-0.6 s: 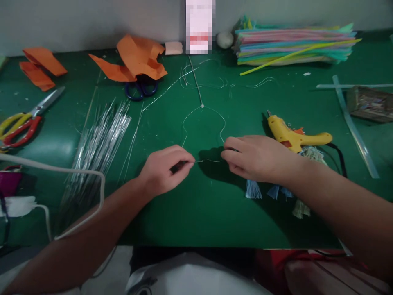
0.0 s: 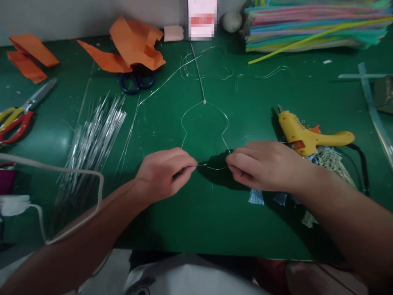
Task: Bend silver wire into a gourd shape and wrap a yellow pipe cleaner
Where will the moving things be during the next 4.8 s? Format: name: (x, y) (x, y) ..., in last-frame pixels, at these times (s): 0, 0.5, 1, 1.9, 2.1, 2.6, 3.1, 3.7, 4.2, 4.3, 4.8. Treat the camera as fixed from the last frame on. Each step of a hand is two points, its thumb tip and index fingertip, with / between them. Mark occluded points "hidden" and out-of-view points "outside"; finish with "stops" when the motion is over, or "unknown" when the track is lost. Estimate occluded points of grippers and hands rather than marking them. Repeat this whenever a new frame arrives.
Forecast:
right hand: (233, 164)/(234, 168) (231, 166)/(234, 170) (232, 166)/(234, 169) (233, 165)/(234, 168) (233, 165)/(234, 169) (234, 165)/(234, 168) (233, 165)/(235, 170) (233, 166)/(235, 170) (229, 168)/(234, 168) (227, 170)/(233, 167) (223, 171)/(234, 167)

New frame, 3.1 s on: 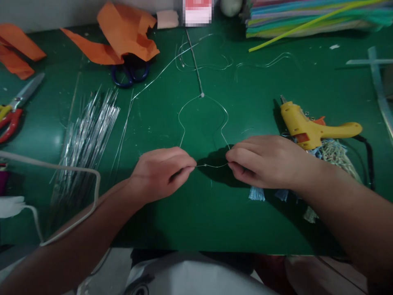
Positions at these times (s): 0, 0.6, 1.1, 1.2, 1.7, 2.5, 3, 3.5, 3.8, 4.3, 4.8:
right hand: (233, 161)/(235, 166) (232, 162)/(234, 165) (228, 164)/(233, 164) (226, 166)/(233, 163) (222, 168)/(233, 163) stops

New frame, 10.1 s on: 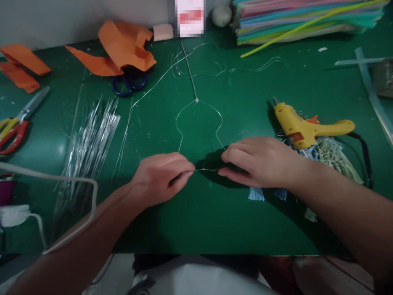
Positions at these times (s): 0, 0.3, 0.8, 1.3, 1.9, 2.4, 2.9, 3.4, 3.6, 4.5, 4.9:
right hand: (220, 170)/(230, 165) (221, 170)/(230, 165) (221, 169)/(231, 165) (221, 167)/(229, 164) (221, 167)/(220, 162) (223, 165)/(225, 166) (222, 167)/(228, 169) (222, 167)/(223, 167) stops

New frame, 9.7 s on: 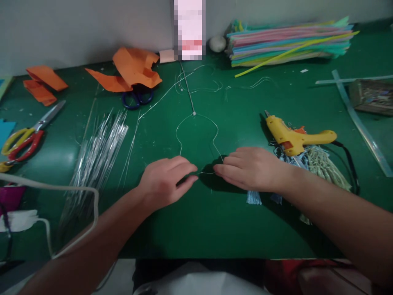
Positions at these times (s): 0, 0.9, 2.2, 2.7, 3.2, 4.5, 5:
left hand: (195, 176)/(197, 172) (200, 184)/(192, 190) (205, 177)/(206, 180) (210, 179)/(212, 182) (209, 179)/(210, 185) (162, 150)/(157, 145) (202, 182)/(207, 163)
right hand: (221, 172)/(219, 171) (226, 165)/(224, 162) (219, 177)/(219, 169) (213, 179)/(210, 174) (218, 176)/(216, 176) (218, 173)/(216, 171) unknown

